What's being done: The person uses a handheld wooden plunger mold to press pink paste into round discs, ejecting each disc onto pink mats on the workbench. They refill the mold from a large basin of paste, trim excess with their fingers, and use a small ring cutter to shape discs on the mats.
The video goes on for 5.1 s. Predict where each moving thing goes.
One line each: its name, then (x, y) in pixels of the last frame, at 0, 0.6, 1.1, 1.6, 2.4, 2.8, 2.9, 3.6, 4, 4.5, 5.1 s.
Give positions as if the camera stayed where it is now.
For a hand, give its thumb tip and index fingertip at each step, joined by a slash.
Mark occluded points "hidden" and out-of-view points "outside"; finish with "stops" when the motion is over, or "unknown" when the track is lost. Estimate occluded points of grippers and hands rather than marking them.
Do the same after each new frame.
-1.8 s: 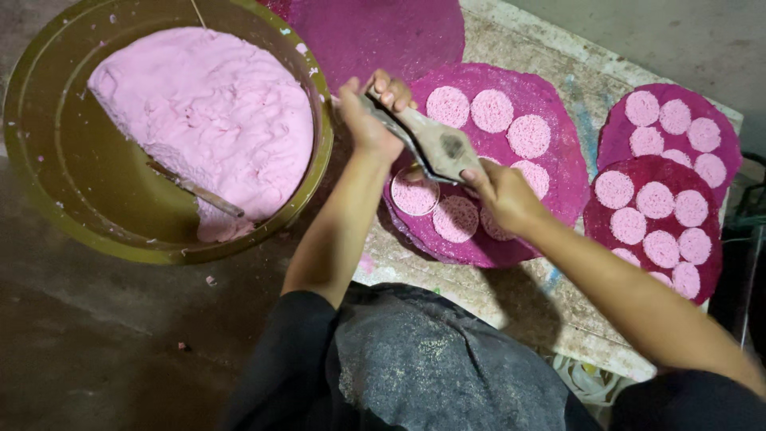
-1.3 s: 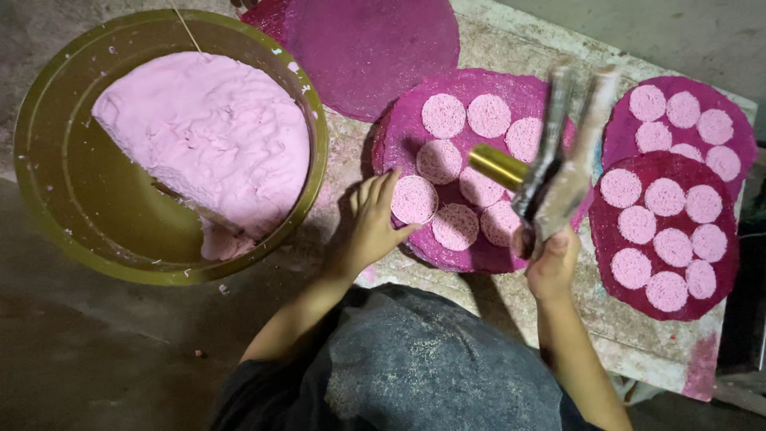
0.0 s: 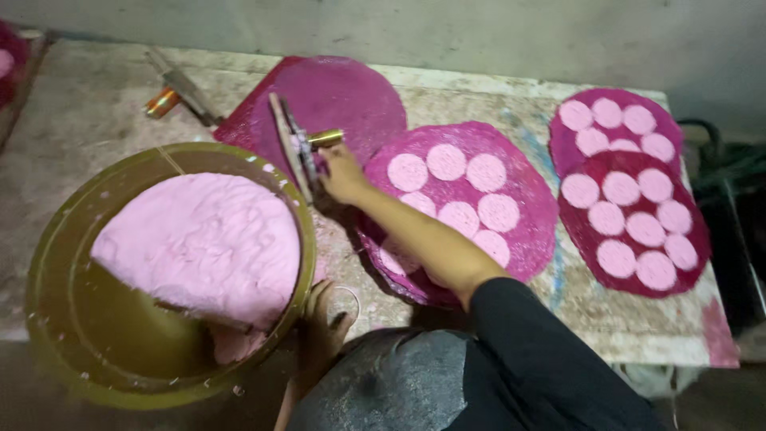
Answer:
wooden mold with brass barrel: (306, 146) (310, 149) (310, 149) (310, 149) (310, 149) (313, 141) (310, 140) (457, 206) (363, 351) (135, 343) (131, 328)
wooden plunger with white piston: (291, 146) (297, 147) (297, 147) (297, 147) (297, 147) (297, 135) (294, 137) (482, 197) (414, 347) (361, 330) (103, 250)
small white ring cutter: (340, 306) (343, 308) (343, 308) (343, 308) (343, 308) (343, 308) (343, 308) (438, 237) hidden hidden hidden
pink mat with ten discs: (457, 210) (460, 215) (466, 223) (655, 271) (631, 273) (631, 273) (631, 273) (631, 273) (631, 273) hidden hidden
paste-covered metal knife: (209, 317) (209, 317) (209, 317) (209, 317) (209, 317) (209, 317) (209, 317) (209, 317) (209, 317) (195, 318) (177, 319)
left hand: (353, 313)/(331, 279) (376, 210)/(363, 184) (392, 191)/(402, 168) (579, 203)/(608, 181) (365, 263)/(362, 242) (329, 306)/(307, 291) (326, 304)/(311, 294) (433, 252)/(407, 200) (364, 378)/(377, 343) (162, 367)/(176, 354) (129, 337)/(116, 329)
right hand: (310, 167)/(319, 147) (524, 220)/(535, 209) (534, 208)/(535, 205) (752, 281)/(747, 280) (484, 194)/(483, 181) (279, 163)/(303, 138) (291, 143)/(311, 155) (502, 249)/(500, 233) (434, 368)/(409, 313) (359, 338)/(357, 307) (220, 313)/(218, 297)

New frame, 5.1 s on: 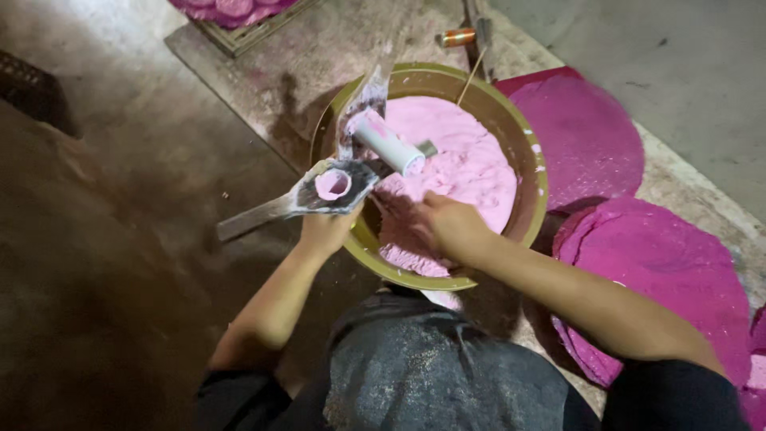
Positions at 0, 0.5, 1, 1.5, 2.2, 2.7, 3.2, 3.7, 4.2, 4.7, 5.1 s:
wooden mold with brass barrel: (333, 187) (340, 201) (340, 198) (405, 210) (394, 205) (388, 188) (354, 147) (316, 118) (453, 223) (536, 296) (646, 270)
wooden plunger with white piston: (365, 120) (358, 134) (356, 131) (460, 161) (455, 164) (435, 140) (373, 72) (332, 58) (578, 210) (646, 357) (760, 352)
paste-covered metal knife: (393, 210) (428, 241) (466, 275) (490, 198) (482, 215) (453, 200) (423, 202) (411, 211) (409, 219) (407, 227) (407, 227)
left hand: (358, 196)/(354, 184) (368, 187)/(359, 173) (370, 186)/(361, 171) (425, 211)/(426, 165) (415, 204)/(431, 163) (400, 180)/(400, 141) (383, 143)/(356, 96) (344, 124)/(316, 93) (486, 268)/(505, 244) (573, 326)/(574, 295) (669, 296)/(688, 296)
right hand: (416, 229)/(420, 216) (428, 215)/(428, 207) (508, 292)/(459, 269) (520, 208)/(511, 193) (453, 222)/(455, 206) (481, 213)/(475, 197) (453, 220)/(435, 188) (434, 231)/(419, 208) (623, 211)/(637, 131) (668, 373)/(756, 365) outside/(696, 355)

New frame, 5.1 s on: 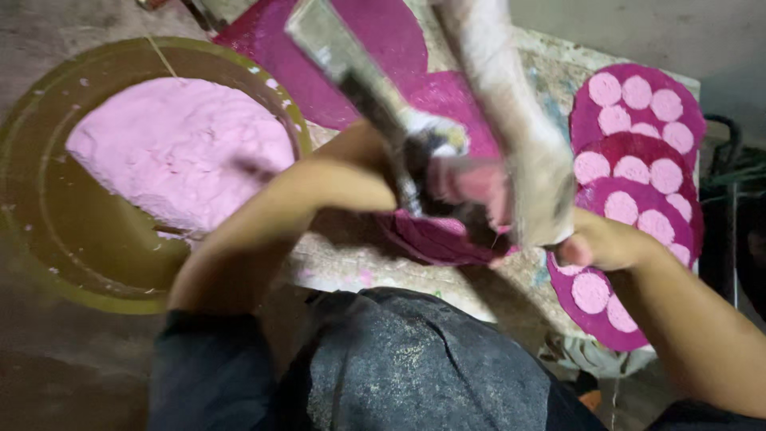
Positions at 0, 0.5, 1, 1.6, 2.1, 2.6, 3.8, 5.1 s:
wooden mold with brass barrel: (421, 156) (488, 190) (442, 172) (447, 160) (437, 172) (443, 159) (587, 227) (578, 216)
wooden plunger with white piston: (533, 180) (552, 175) (479, 153) (479, 153) (470, 164) (473, 153) (630, 259) (617, 245)
small white ring cutter: (434, 189) (434, 189) (434, 189) (434, 189) (434, 189) (434, 189) (433, 193) (412, 155)
left hand: (420, 182)/(445, 169) (433, 106)/(465, 83) (381, 94)/(393, 83) (399, 81)/(410, 82) (390, 99)/(401, 99) (395, 77)/(410, 81) (421, 191)/(429, 181) (400, 183)/(401, 158)
right hand: (575, 243)/(488, 212) (597, 213)/(534, 215) (518, 173)/(497, 217) (507, 175)/(509, 210) (497, 182)/(499, 227) (499, 178)/(495, 198) (615, 301)/(578, 250) (603, 286)/(563, 244)

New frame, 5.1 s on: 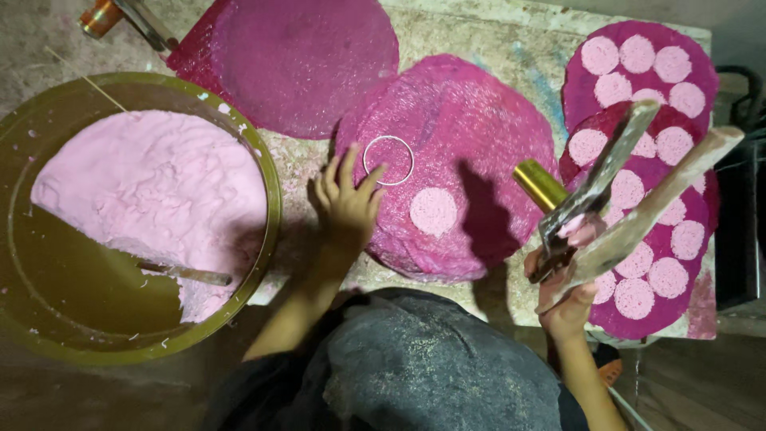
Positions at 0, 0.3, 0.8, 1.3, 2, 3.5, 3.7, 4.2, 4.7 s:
wooden mold with brass barrel: (567, 215) (547, 211) (420, 205) (382, 179) (376, 172) (518, 167) (531, 170) (445, 199) (338, 400)
wooden plunger with white piston: (610, 245) (590, 240) (451, 187) (403, 159) (395, 155) (547, 165) (560, 164) (489, 198) (374, 416)
small white ring cutter: (389, 160) (392, 177) (390, 184) (390, 184) (390, 184) (395, 182) (396, 181) (404, 117) (404, 117)
left hand: (380, 191)/(377, 166) (394, 203)/(395, 197) (317, 109)/(387, 102) (288, 108)/(318, 123) (286, 99)/(316, 118) (402, 207)/(389, 145) (402, 209)/(389, 146) (436, 203)/(440, 166) (322, 389)/(346, 366)
right hand: (595, 294)/(554, 244) (578, 289)/(541, 241) (486, 209)/(469, 241) (431, 173)/(449, 201) (420, 169)/(422, 173) (557, 209)/(516, 203) (564, 213)/(524, 207) (486, 252)/(504, 227) outside/(418, 369)

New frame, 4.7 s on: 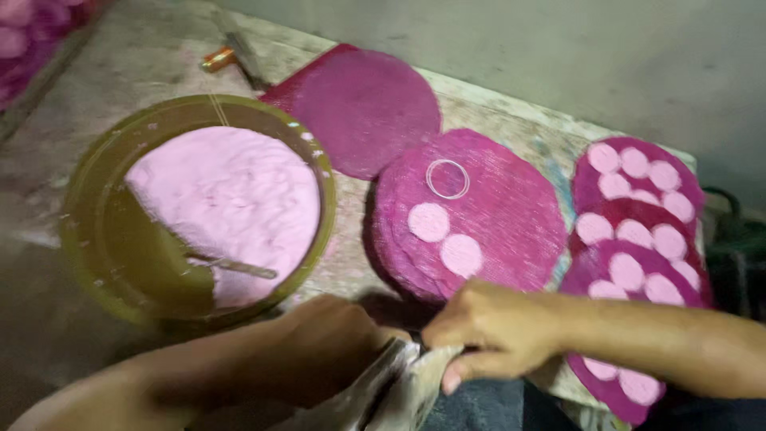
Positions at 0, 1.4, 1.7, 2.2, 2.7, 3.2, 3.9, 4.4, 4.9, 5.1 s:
wooden mold with brass barrel: (383, 377) (86, 260) (81, 259) (98, 234) (184, 235) (128, 207) (196, 215) (152, 231) (118, 228) (134, 225)
wooden plunger with white piston: (421, 385) (57, 191) (49, 191) (68, 163) (208, 172) (115, 122) (212, 139) (173, 161) (123, 156) (146, 144)
paste-covered metal knife: (232, 266) hidden (205, 252) (214, 211) (210, 213) (192, 224) (226, 190) (161, 200) (165, 185) (157, 190)
left hand: (363, 373)/(386, 358) (116, 243)/(88, 237) (105, 241)/(69, 228) (109, 216)/(47, 192) (200, 223)/(175, 190) (145, 186)/(77, 151) (181, 190)/(156, 154) (181, 229)/(152, 187) (138, 202)/(109, 173) (151, 211)/(103, 167)
right hand: (445, 397)/(460, 356) (170, 235)/(175, 236) (248, 258)/(257, 255) (276, 196)/(268, 197) (216, 228)/(198, 216) (235, 233)/(202, 206) (251, 189)/(261, 196) (238, 206)/(236, 182) (233, 186)/(229, 181) (221, 187)/(213, 179)

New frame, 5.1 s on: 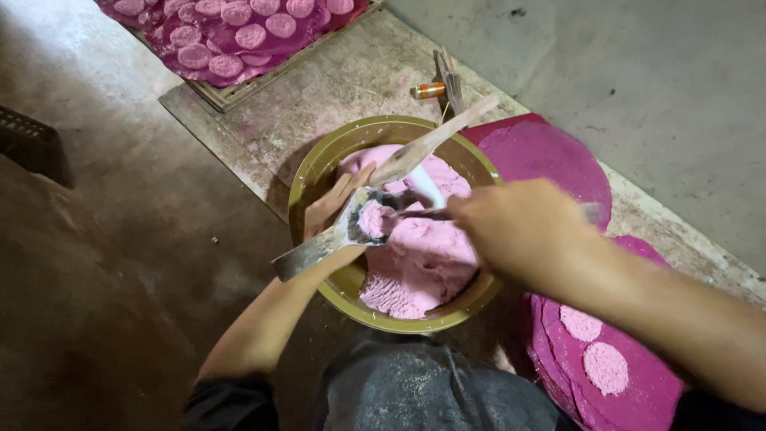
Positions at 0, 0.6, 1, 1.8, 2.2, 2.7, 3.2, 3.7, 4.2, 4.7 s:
wooden mold with brass barrel: (365, 220) (349, 204) (374, 192) (331, 185) (394, 190) (298, 183) (388, 272) (401, 286) (638, 371) outside
wooden plunger with white piston: (409, 162) (369, 137) (386, 117) (383, 105) (418, 107) (321, 100) (504, 258) (456, 331) outside outside
bright pink round mesh mat: (628, 338) (628, 338) (628, 338) (628, 338) (628, 338) (628, 338) (628, 338) (628, 338) (608, 333) (606, 343)
paste-covered metal knife: (440, 214) (392, 200) (422, 210) (462, 169) (429, 201) (393, 236) (385, 243) (378, 251) (371, 259) (371, 259)
left hand: (379, 214)/(372, 167) (364, 192)/(346, 157) (382, 191)/(352, 144) (358, 217)/(365, 186) (415, 216)/(414, 191) (331, 204)/(331, 187) (407, 297)/(406, 271) (420, 343)/(438, 291) (580, 280)/(576, 234) (537, 312)/(526, 272)
right hand: (478, 229)/(467, 218) (442, 241)/(420, 202) (435, 232)/(429, 203) (479, 188)/(467, 165) (428, 198)/(423, 189) (409, 245)/(395, 220) (498, 271)/(539, 199) (474, 370)/(494, 289) outside outside

